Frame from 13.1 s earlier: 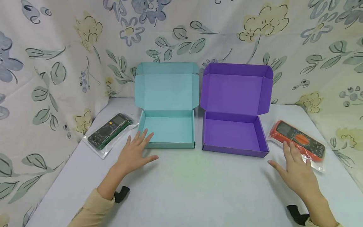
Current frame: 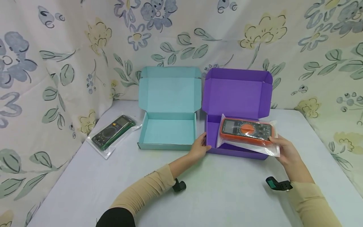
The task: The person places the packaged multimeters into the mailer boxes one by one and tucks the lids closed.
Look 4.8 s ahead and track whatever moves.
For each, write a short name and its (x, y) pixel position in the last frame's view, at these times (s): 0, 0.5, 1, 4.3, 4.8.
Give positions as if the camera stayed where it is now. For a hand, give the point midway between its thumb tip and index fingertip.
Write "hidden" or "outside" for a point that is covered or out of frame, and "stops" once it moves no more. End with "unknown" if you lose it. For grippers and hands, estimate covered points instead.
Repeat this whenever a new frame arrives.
orange multimeter in plastic bag: hidden hidden (238, 132) (231, 134) (232, 134)

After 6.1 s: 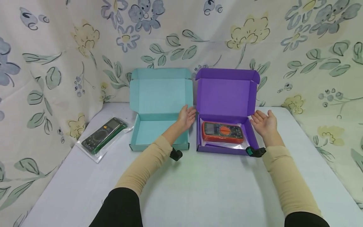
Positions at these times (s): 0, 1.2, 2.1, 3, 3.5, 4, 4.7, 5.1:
purple mailer box: (226, 118) (228, 119) (229, 121) (230, 124) (229, 129) (228, 133) stops
left hand: (191, 106) (195, 107) (193, 102) (196, 108) (196, 114) (196, 121) (197, 128) (199, 131)
right hand: (263, 111) (270, 107) (278, 106) (276, 113) (275, 119) (267, 128) (270, 133) (269, 137)

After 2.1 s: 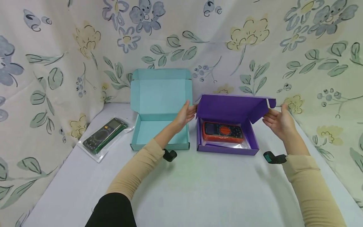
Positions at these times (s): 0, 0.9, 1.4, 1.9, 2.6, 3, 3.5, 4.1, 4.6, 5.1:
purple mailer box: (229, 121) (229, 124) (229, 129) (228, 133) stops
left hand: (193, 102) (196, 108) (196, 114) (196, 121) (197, 128) (199, 131) (203, 129) (204, 135) (204, 139) (203, 142)
right hand: (277, 106) (275, 113) (274, 119) (266, 127) (269, 133) (268, 137) (267, 134) (265, 137) (264, 145) (263, 145)

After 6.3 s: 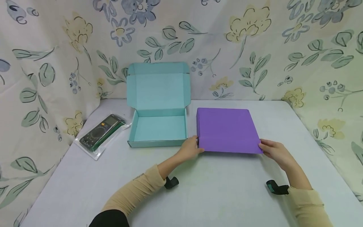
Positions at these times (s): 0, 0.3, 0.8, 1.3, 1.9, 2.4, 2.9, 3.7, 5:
left hand: (201, 144) (202, 136) (201, 134) (200, 136) (200, 137) (197, 136) (198, 136) (201, 133) (179, 126)
right hand: (260, 142) (262, 133) (258, 136) (255, 137) stops

